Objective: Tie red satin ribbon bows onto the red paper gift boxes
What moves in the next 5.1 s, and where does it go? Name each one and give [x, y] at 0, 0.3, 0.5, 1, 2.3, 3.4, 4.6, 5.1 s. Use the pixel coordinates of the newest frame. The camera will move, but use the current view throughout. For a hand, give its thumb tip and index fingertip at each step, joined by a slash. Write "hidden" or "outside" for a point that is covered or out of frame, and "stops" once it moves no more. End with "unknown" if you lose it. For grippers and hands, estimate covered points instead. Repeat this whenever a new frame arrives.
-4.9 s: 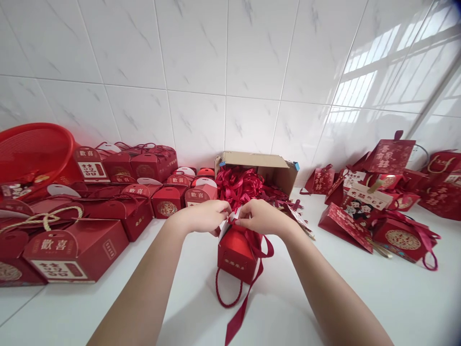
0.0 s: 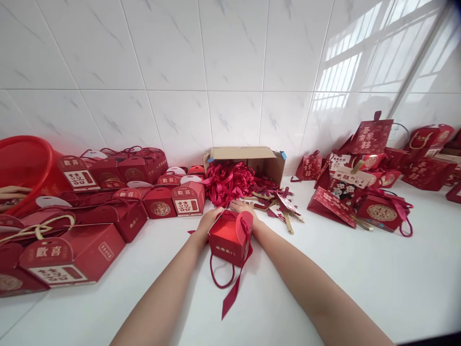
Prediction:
small red gift box with cord handle: [230, 238] [228, 234] [227, 232] [230, 232] [214, 239] [219, 275] [220, 273] [220, 271]
red satin ribbon: [243, 234] [237, 228] [232, 222] [226, 220] [226, 220] [220, 250] [220, 257] [219, 252]
right hand: [229, 214]/[229, 207] [234, 214]/[235, 209] [240, 218]/[240, 211] [253, 223]/[253, 218] [235, 230]/[238, 216] [238, 241]/[240, 245] [232, 242]/[235, 241] [252, 261]/[248, 271]

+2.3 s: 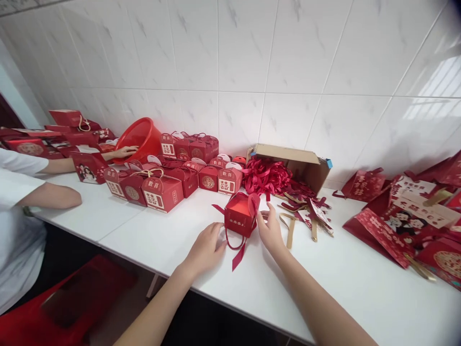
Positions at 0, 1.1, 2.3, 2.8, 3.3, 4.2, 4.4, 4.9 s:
small red gift box with cord handle: [241, 214] [239, 237] [239, 237] [240, 235] [240, 236] [240, 232] [241, 231] [245, 227]
red satin ribbon: [251, 208] [242, 228] [241, 234] [241, 229] [240, 229] [237, 223] [237, 223] [238, 219]
left hand: [224, 240]/[227, 226] [222, 222]/[222, 213] [214, 225]/[204, 233] [219, 251]/[209, 264] [224, 255]/[224, 260] [186, 206]/[192, 213] [186, 199]/[189, 199] [209, 162]/[214, 165]
right hand: [259, 211]/[265, 203] [260, 216]/[260, 220] [255, 217]/[257, 218] [267, 235]/[262, 242] [261, 210]/[255, 210] [266, 183]/[272, 189] [264, 186]/[271, 188] [279, 173]/[280, 171]

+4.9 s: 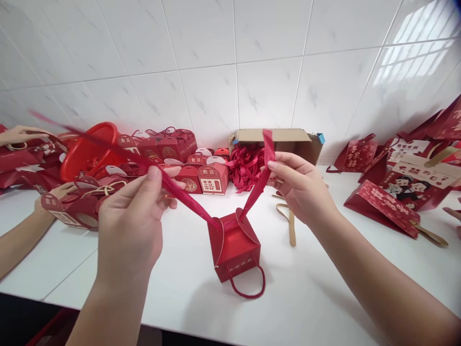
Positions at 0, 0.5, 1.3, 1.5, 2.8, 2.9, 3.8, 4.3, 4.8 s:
red satin ribbon: [230, 221] [236, 223] [240, 200] [237, 199] [235, 229] [236, 231] stops
left hand: [157, 168]/[169, 170] [204, 157]/[216, 163] [235, 190]/[239, 191] [226, 184]/[228, 185] [223, 239]/[218, 229] [227, 238]/[219, 230] [217, 228]/[202, 245] [213, 256]/[212, 267] [221, 228]/[219, 223]
right hand: [269, 164]/[269, 160] [291, 151]/[293, 157] [258, 192]/[249, 195] [262, 194]/[246, 201] [255, 225]/[270, 233] [248, 237]/[264, 238] [259, 235]/[276, 242] [264, 230]/[269, 230] [272, 217]/[275, 232]

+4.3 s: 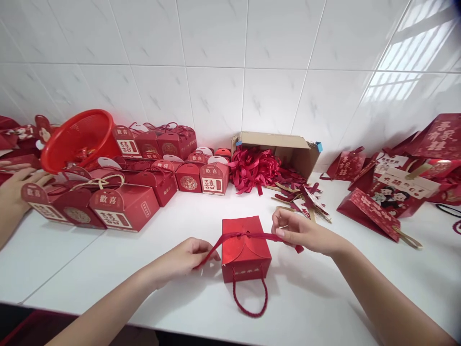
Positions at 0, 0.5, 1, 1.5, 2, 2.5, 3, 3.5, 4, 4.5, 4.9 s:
red satin ribbon: [246, 235] [249, 232] [254, 219] [248, 228] [240, 227] [247, 225] [244, 225] [246, 225] [251, 223] [248, 231] [240, 228]
left hand: [221, 254]/[217, 266] [233, 226]/[230, 221] [242, 214]/[238, 193] [229, 225]/[220, 229] [252, 209]/[246, 229] [243, 221]/[242, 227] [239, 227]/[236, 232] [237, 225]/[240, 228] [246, 225]/[247, 224] [244, 226]/[246, 229] [235, 224]/[237, 227]
right hand: [274, 229]/[276, 230] [284, 217]/[285, 231] [258, 227]/[252, 218] [247, 225]/[245, 231] [243, 237]/[241, 241] [245, 225]/[251, 232] [249, 226]/[247, 225] [245, 230]/[243, 239] [255, 217]/[248, 230] [266, 231]/[258, 220] [260, 229]/[238, 225]

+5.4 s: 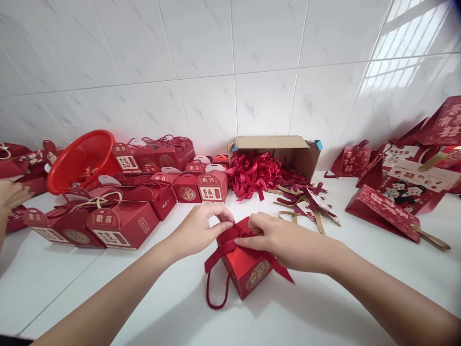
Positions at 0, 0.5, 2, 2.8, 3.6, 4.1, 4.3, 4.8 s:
small red gift box with cord handle: [245, 259] [246, 246] [243, 262] stops
red satin ribbon: [237, 236] [243, 229] [249, 237] [255, 243] [254, 242] [254, 243] [254, 243] [254, 239]
left hand: [232, 222]/[233, 226] [246, 217]/[241, 228] [251, 234]/[223, 232] [255, 245]/[227, 236] [254, 242]/[227, 239] [255, 241]/[228, 239] [255, 242]/[226, 237] [254, 239]/[225, 236]
right hand: [261, 243]/[234, 242] [267, 234]/[242, 242] [272, 223]/[268, 232] [265, 236]/[263, 237] [263, 234]/[259, 232] [259, 233]/[250, 236] [261, 232]/[254, 238] [269, 221]/[262, 228]

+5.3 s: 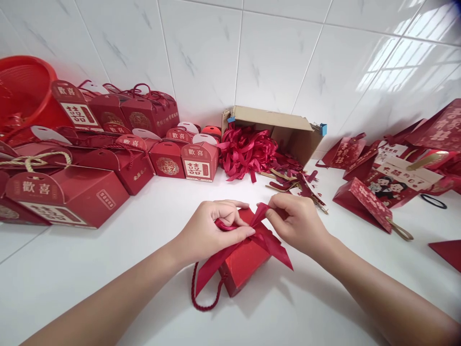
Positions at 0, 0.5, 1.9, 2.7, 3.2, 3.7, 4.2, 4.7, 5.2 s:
small red gift box with cord handle: [243, 255] [243, 254] [243, 261] [397, 159] [395, 183] stops
red satin ribbon: [255, 231] [255, 228] [248, 242] [410, 147] [403, 174] [403, 174] [403, 174] [403, 174] hidden
left hand: [252, 229]/[216, 223] [250, 227]/[216, 223] [240, 202]/[247, 222] [238, 207]/[233, 210] [237, 206]/[233, 209] [238, 206]/[233, 210] [231, 204]/[228, 205] [198, 193]/[194, 186] [185, 183]/[179, 181]
right hand: [271, 210]/[282, 222] [274, 206]/[284, 221] [269, 280]/[255, 214] [368, 175]/[416, 173] [372, 188]/[383, 173] [284, 204]/[291, 185] [259, 212]/[252, 196] [230, 188]/[212, 180] [218, 190]/[215, 181]

